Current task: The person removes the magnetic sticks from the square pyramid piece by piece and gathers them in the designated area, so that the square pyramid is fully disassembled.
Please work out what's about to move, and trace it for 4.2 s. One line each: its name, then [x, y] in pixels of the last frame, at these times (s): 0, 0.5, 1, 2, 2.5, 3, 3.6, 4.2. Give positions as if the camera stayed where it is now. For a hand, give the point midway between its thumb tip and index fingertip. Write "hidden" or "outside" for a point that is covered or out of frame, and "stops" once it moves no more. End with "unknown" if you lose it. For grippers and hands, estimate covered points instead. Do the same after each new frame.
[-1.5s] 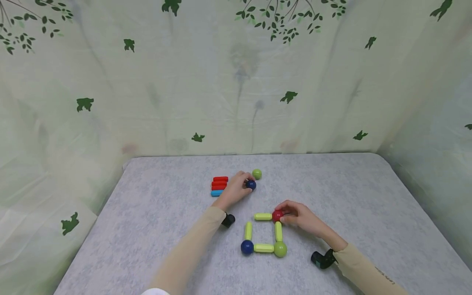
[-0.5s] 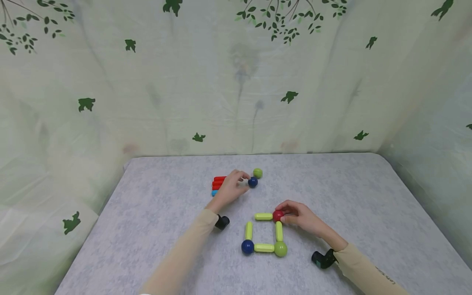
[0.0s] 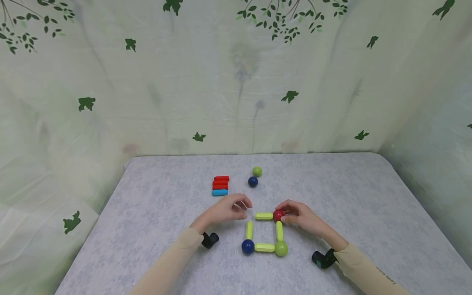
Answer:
lime green magnetic stick: [249, 230] [250, 230] [248, 232] [236, 219] [222, 203] [219, 198] stops
left hand: [242, 212] [244, 231] [244, 234] [230, 219] [215, 204] [213, 199] [224, 209] [244, 251]

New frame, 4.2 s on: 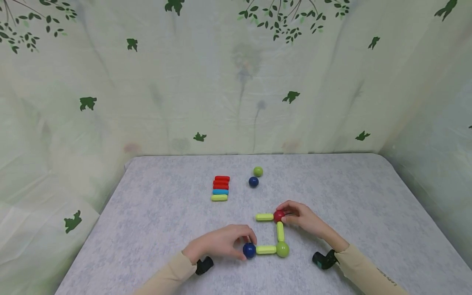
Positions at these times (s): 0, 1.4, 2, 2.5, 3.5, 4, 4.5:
dark blue magnetic ball: [249, 250] [242, 207] [244, 181] [246, 175] stops
left hand: [245, 251] [239, 208] [241, 180] [242, 174] [241, 178] [250, 211] [258, 218]

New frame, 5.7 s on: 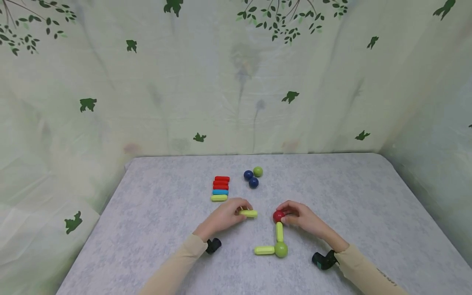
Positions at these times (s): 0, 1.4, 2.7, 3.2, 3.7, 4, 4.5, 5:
lime green magnetic stick: [249, 213] [216, 203] stops
lime green magnetic stick: [264, 250] [264, 250] [263, 248] [257, 238] [235, 223] [220, 213] [216, 209] [218, 209]
left hand: [242, 214] [234, 221] [260, 250] [255, 239] [229, 223] [215, 214] [210, 209] [217, 210]

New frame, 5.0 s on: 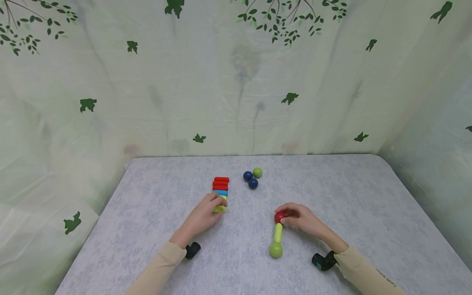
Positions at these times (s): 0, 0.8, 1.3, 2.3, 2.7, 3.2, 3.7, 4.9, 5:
dark blue magnetic ball: [253, 184] [253, 184] [253, 184] [253, 184] [258, 181] [267, 178] stops
lime green magnetic stick: [278, 233] [267, 224] [267, 227] [268, 226] [268, 226] [268, 226] [268, 223] [254, 222] [249, 220]
green magnetic ball: [276, 250] [253, 228] [252, 228] [247, 187] [249, 183] stops
left hand: [217, 210] [248, 229] [249, 231] [243, 186] [243, 182] [242, 184] [254, 219] [247, 223] [242, 221]

